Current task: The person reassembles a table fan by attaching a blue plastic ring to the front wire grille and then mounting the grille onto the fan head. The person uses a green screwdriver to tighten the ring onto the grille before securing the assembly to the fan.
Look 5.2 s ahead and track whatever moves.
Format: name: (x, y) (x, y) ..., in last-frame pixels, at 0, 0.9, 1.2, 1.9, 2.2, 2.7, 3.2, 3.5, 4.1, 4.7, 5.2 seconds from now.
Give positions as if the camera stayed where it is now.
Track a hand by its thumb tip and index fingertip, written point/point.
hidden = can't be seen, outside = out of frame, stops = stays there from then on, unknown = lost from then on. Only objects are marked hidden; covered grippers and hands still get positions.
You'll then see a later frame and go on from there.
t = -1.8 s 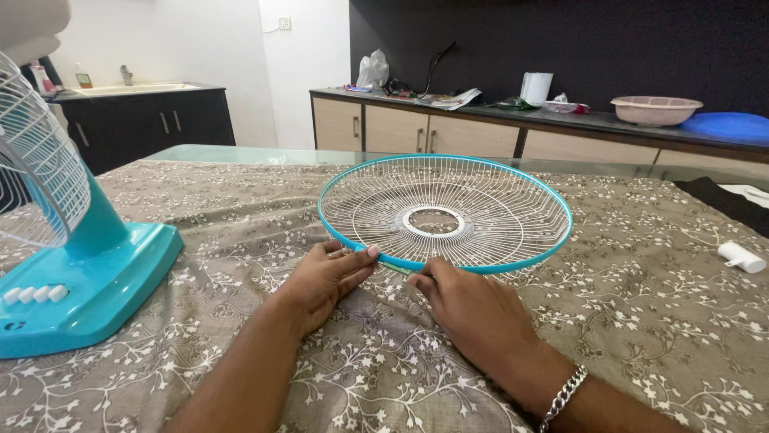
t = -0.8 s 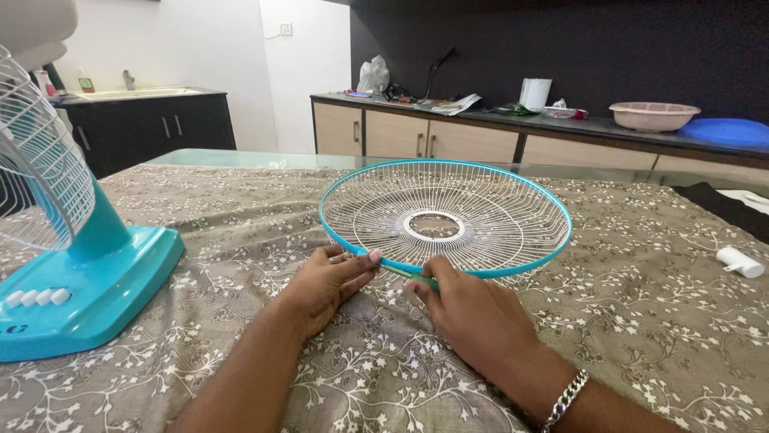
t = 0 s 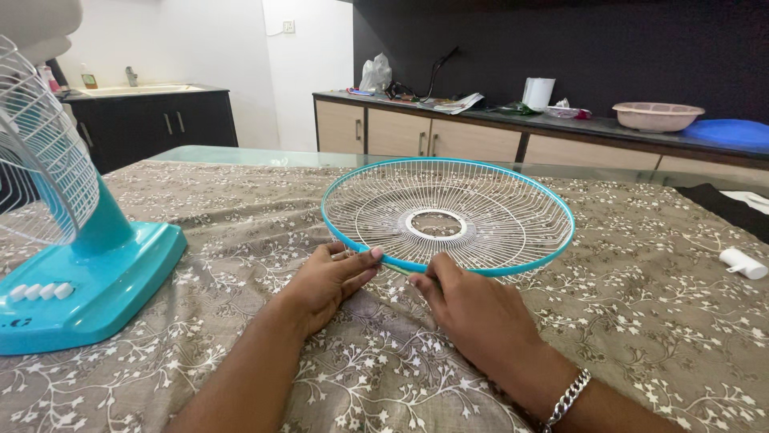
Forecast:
front wire grille with blue ring: (445, 220) (444, 220) (444, 220) (444, 218) (443, 219) (443, 219) (467, 235) (466, 234) (450, 228) (435, 227) (428, 233)
green screwdriver: (404, 272) (414, 277) (419, 283) (425, 282) (493, 259) (545, 269) (607, 281) (650, 289) stops
left hand: (374, 251)/(352, 246) (375, 250)/(359, 244) (376, 251)/(359, 245) (375, 249)/(356, 243) (334, 225)/(330, 246) (340, 229)/(315, 218) (416, 306)/(393, 279) (395, 292)/(394, 274) (400, 284)/(402, 263) (399, 277)/(407, 263) (402, 278)/(414, 264)
right hand: (417, 278)/(438, 284) (417, 284)/(437, 282) (416, 294)/(433, 286) (414, 288)/(434, 281) (468, 255)/(479, 264) (631, 280)/(650, 280) (503, 232)/(519, 235) (438, 322)/(442, 277) (464, 295)/(456, 271) (520, 283)/(516, 261) (551, 268)/(546, 248)

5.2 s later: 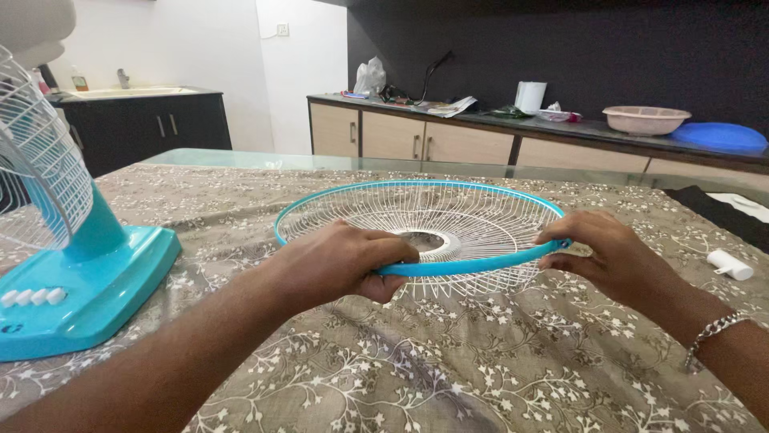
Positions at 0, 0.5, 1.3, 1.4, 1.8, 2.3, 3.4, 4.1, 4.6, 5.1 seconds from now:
left hand: (397, 281)/(409, 267) (410, 276)/(410, 249) (435, 281)/(431, 261) (435, 288)/(435, 270) (433, 319)/(434, 303) (434, 322)/(441, 296) (361, 288)/(355, 278) (335, 278)/(337, 271) (330, 277)/(328, 265) (387, 302)/(383, 286)
right hand: (544, 270)/(539, 250) (519, 266)/(520, 251) (498, 280)/(492, 262) (496, 292)/(482, 273) (496, 317)/(480, 300) (482, 318)/(467, 293) (449, 307)/(434, 287) (434, 328)/(426, 298) (496, 294)/(493, 285) (439, 312)/(432, 298)

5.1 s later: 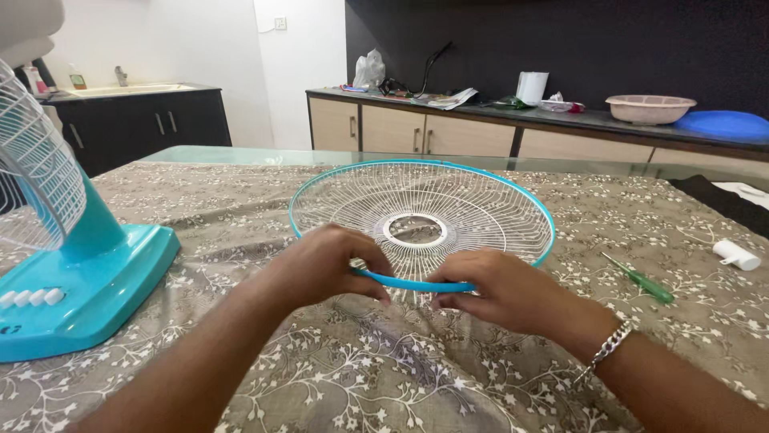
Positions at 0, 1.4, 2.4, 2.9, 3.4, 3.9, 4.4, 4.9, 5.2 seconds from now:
front wire grille with blue ring: (419, 227) (431, 238) (429, 241) (431, 241) (428, 238) (429, 239) (428, 240) (435, 240) (440, 238)
left hand: (389, 299)/(384, 283) (309, 245)/(302, 246) (308, 251)/(296, 249) (309, 248)/(297, 246) (298, 220)/(295, 231) (295, 215)/(293, 225) (295, 212)/(296, 225) (308, 225)/(303, 235) (331, 251)/(322, 252)
right hand: (441, 309)/(434, 295) (400, 279)/(389, 260) (395, 310)/(387, 279) (399, 309)/(388, 278) (404, 309)/(388, 277) (411, 316)/(391, 281) (410, 316)/(389, 283) (397, 306)/(391, 273) (396, 295)/(391, 267)

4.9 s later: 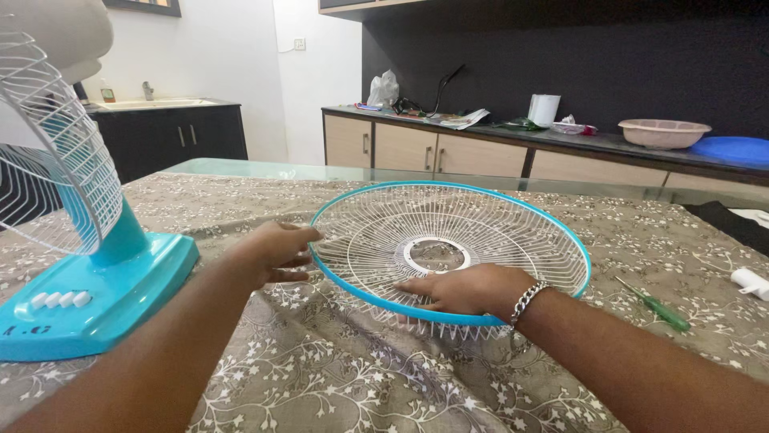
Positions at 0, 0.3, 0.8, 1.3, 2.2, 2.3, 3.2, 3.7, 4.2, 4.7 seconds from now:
front wire grille with blue ring: (445, 255) (450, 253) (446, 254) (446, 254) (424, 253) (423, 253) (426, 255) (423, 262) stops
left hand: (322, 237)/(317, 247) (344, 263)/(335, 264) (335, 265)/(329, 266) (336, 260)/(327, 264) (375, 328)/(378, 308) (371, 327)/(377, 308) (334, 310)/(335, 292) (354, 220)/(351, 202) (272, 243)/(278, 238) (125, 257)/(138, 252)
right hand: (407, 319)/(401, 286) (407, 308)/(402, 281) (406, 326)/(406, 295) (409, 326)/(406, 292) (453, 340)/(436, 320) (453, 338)/(436, 318) (534, 264)/(530, 261) (615, 273)/(613, 263) (715, 323)/(717, 318) (576, 262)/(573, 258)

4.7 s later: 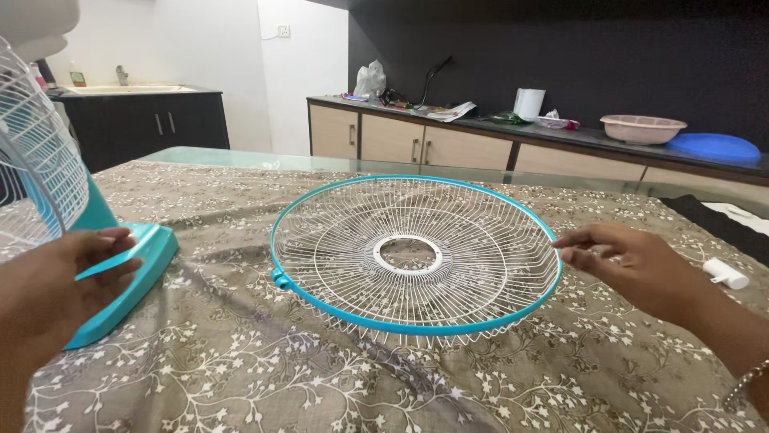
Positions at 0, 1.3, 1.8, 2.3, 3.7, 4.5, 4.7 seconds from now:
front wire grille with blue ring: (412, 254) (424, 235) (480, 179) (562, 203) (601, 214) (654, 112) (660, 60)
turquoise table fan: (64, 204) (57, 189) (88, 141) (186, 106) (389, 164) (365, 189) (365, 190)
left hand: (101, 248)/(116, 243) outside/(28, 162) outside/(20, 122) outside/(46, 80) (302, 71)/(312, 101) (287, 131)/(295, 151) (288, 132)/(293, 151)
right hand: (565, 255)/(562, 252) (499, 287)/(504, 277) (597, 195)/(599, 197) (629, 223)/(642, 219) (596, 245)/(607, 242) outside/(765, 95) outside

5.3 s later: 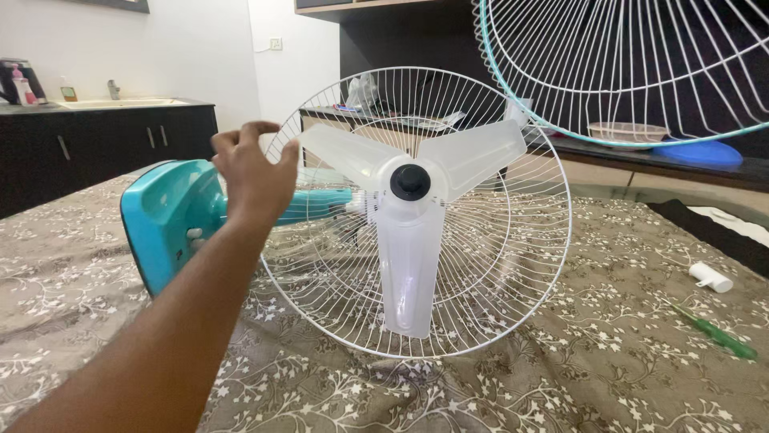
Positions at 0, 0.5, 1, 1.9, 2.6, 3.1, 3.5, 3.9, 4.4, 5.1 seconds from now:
front wire grille with blue ring: (625, 42) (556, 29) (447, 104) (427, 146) (417, 169) (412, 175) (418, 166) (431, 171) (438, 163) (422, 174)
left hand: (294, 146)/(274, 132) (370, 107)/(374, 144) (244, 50)/(265, 99) (255, 163)/(242, 155) (284, 159)/(251, 146) (275, 165)/(253, 152) (300, 166)/(260, 155) (299, 161)/(265, 156) (303, 125)/(259, 129) (292, 140)/(261, 138)
right hand: outside/(747, 109) (707, 177)/(675, 199) (674, 136)/(607, 155) (616, 174)/(590, 199) (603, 184)/(585, 185) (574, 174)/(566, 177) (565, 151)/(564, 159) (562, 159)/(584, 165) (581, 153)/(608, 164) (550, 182)/(571, 168)

